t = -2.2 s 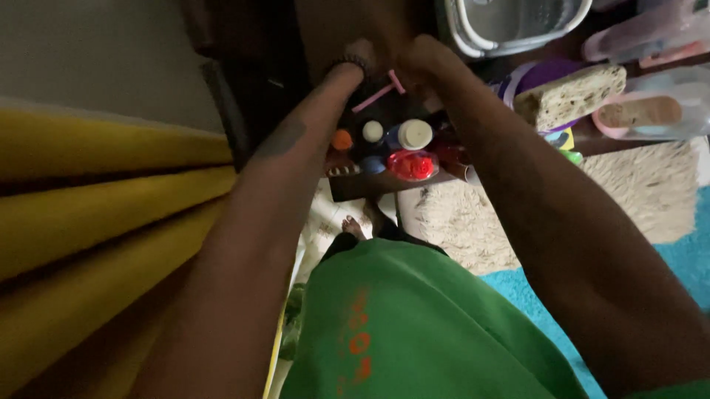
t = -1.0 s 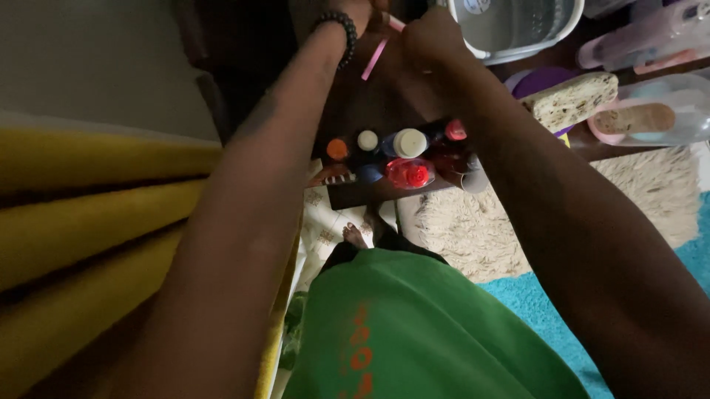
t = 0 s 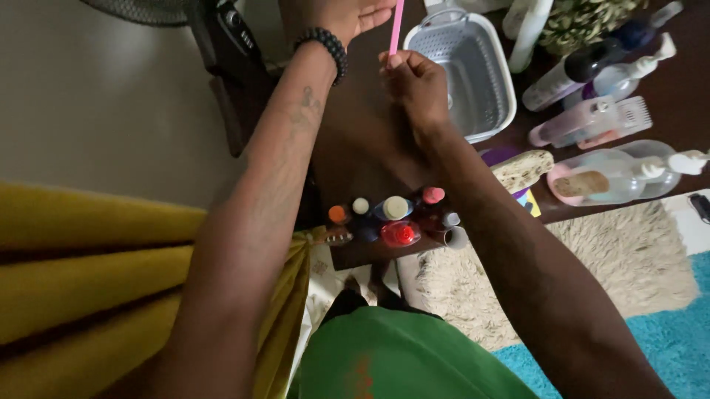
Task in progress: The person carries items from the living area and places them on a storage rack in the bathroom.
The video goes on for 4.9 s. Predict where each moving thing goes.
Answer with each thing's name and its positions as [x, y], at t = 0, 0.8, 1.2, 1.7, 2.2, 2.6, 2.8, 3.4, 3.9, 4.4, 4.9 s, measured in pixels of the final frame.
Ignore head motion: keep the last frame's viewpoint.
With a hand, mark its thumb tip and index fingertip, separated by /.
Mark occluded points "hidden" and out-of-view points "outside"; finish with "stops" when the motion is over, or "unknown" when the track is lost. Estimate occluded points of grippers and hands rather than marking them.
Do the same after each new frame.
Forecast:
pink disposable razor: [397, 20] [543, 2] [642, 69] [678, 206] [706, 309] outside outside outside outside outside outside
right hand: [392, 56]/[383, 61] [508, 62]/[490, 69] [581, 120]/[568, 114] [607, 227]/[603, 218] [631, 312]/[630, 306] [646, 385]/[645, 372] outside outside outside outside outside

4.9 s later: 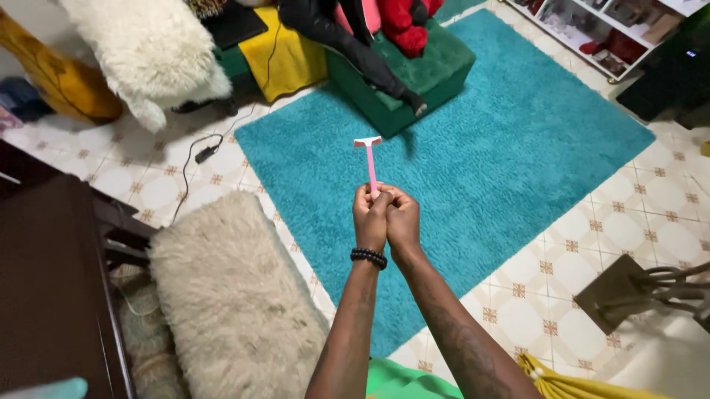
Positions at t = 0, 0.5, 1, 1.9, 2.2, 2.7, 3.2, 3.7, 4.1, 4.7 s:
pink disposable razor: [371, 164] [338, 122] [330, 84] [317, 40] [301, 23] outside outside outside outside outside
left hand: [386, 191]/[381, 186] [353, 149]/[350, 146] [346, 107]/[343, 106] [336, 58]/[331, 59] [319, 39]/[316, 41] outside/[270, 2] outside/[247, 2] outside outside outside
right hand: [378, 197]/[373, 188] [343, 151]/[338, 146] [336, 109]/[333, 107] [329, 61]/[325, 60] [313, 44]/[308, 42] [267, 7]/[261, 4] [244, 3]/[238, 1] outside outside outside

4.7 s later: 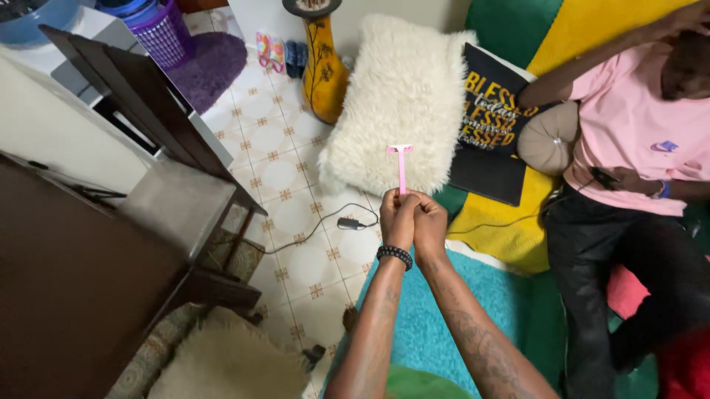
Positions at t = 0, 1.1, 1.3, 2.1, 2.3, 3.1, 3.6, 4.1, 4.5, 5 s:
pink disposable razor: [402, 168] [329, 96] [320, 67] [291, 51] [273, 37] [205, 18] outside outside outside outside
left hand: [414, 196]/[411, 193] [344, 116]/[341, 117] [337, 85]/[334, 89] [310, 64]/[307, 71] [291, 50]/[288, 55] [224, 34]/[224, 40] [205, 12]/[206, 19] outside outside outside
right hand: [410, 203]/[401, 195] [336, 119]/[329, 115] [329, 90]/[323, 87] [310, 71]/[300, 68] [292, 58]/[281, 55] [219, 36]/[211, 34] [200, 16]/[195, 14] outside outside outside

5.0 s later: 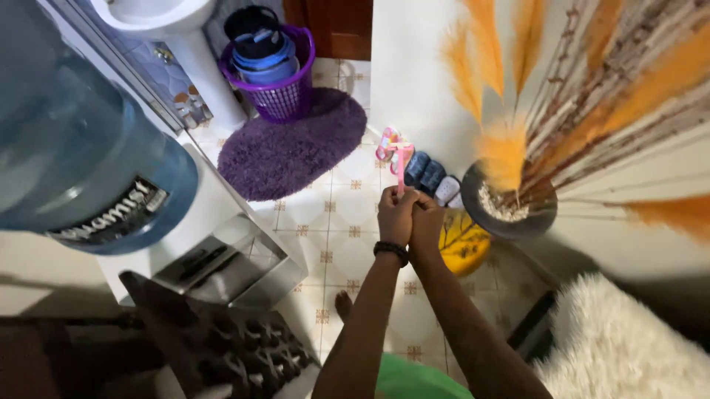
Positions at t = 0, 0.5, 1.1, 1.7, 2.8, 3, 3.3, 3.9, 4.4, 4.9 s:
pink disposable razor: [401, 168] [365, 102] [321, 89] [312, 35] outside outside outside outside outside outside
left hand: [414, 192]/[408, 190] [375, 123]/[372, 126] [333, 106]/[332, 111] [325, 50]/[325, 56] outside/[310, 1] outside outside outside outside outside
right hand: [406, 196]/[400, 190] [373, 129]/[369, 128] [327, 114]/[325, 109] [322, 59]/[318, 56] [307, 3]/[304, 2] outside outside outside outside outside

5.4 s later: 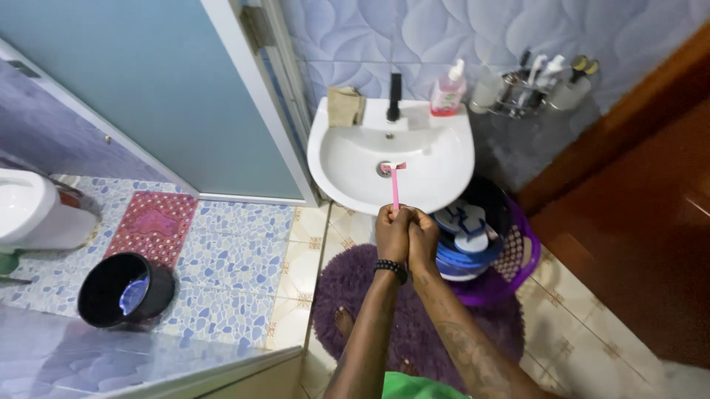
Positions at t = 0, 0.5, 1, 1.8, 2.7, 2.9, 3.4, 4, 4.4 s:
pink disposable razor: [395, 187] [315, 135] [254, 136] [194, 113] [127, 118] [102, 111] [31, 94] outside outside
left hand: [406, 210]/[406, 209] [328, 158]/[329, 158] [271, 153]/[273, 156] [214, 124]/[214, 128] [151, 124]/[152, 129] [128, 118]/[129, 122] [58, 101]/[60, 105] outside outside
right hand: [399, 215]/[395, 210] [321, 164]/[316, 160] [268, 161]/[259, 160] [219, 132]/[207, 131] [157, 130]/[143, 133] [132, 122]/[119, 126] [67, 108]/[49, 110] outside outside

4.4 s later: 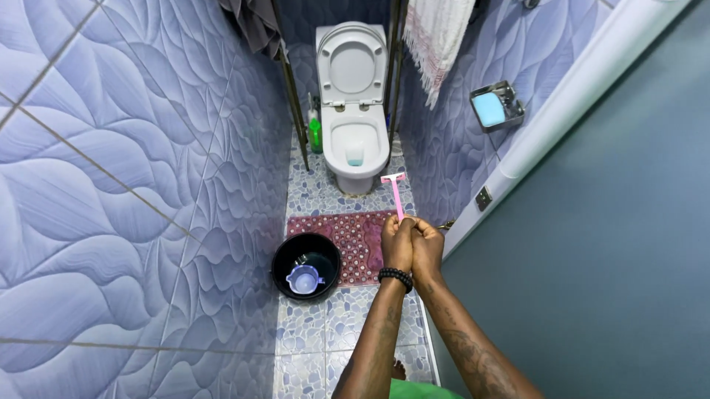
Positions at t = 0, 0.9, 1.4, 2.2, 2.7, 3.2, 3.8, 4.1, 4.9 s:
pink disposable razor: [396, 196] [372, 113] [354, 94] [354, 44] [366, 45] outside outside outside outside
left hand: [409, 220]/[411, 220] [381, 133]/[382, 135] [362, 114]/[363, 116] [364, 61]/[366, 64] [375, 60]/[376, 63] outside outside outside outside
right hand: [408, 225]/[401, 220] [379, 136]/[371, 133] [359, 114]/[352, 113] [362, 60]/[356, 60] [374, 59]/[369, 58] [365, 10]/[363, 7] outside outside outside

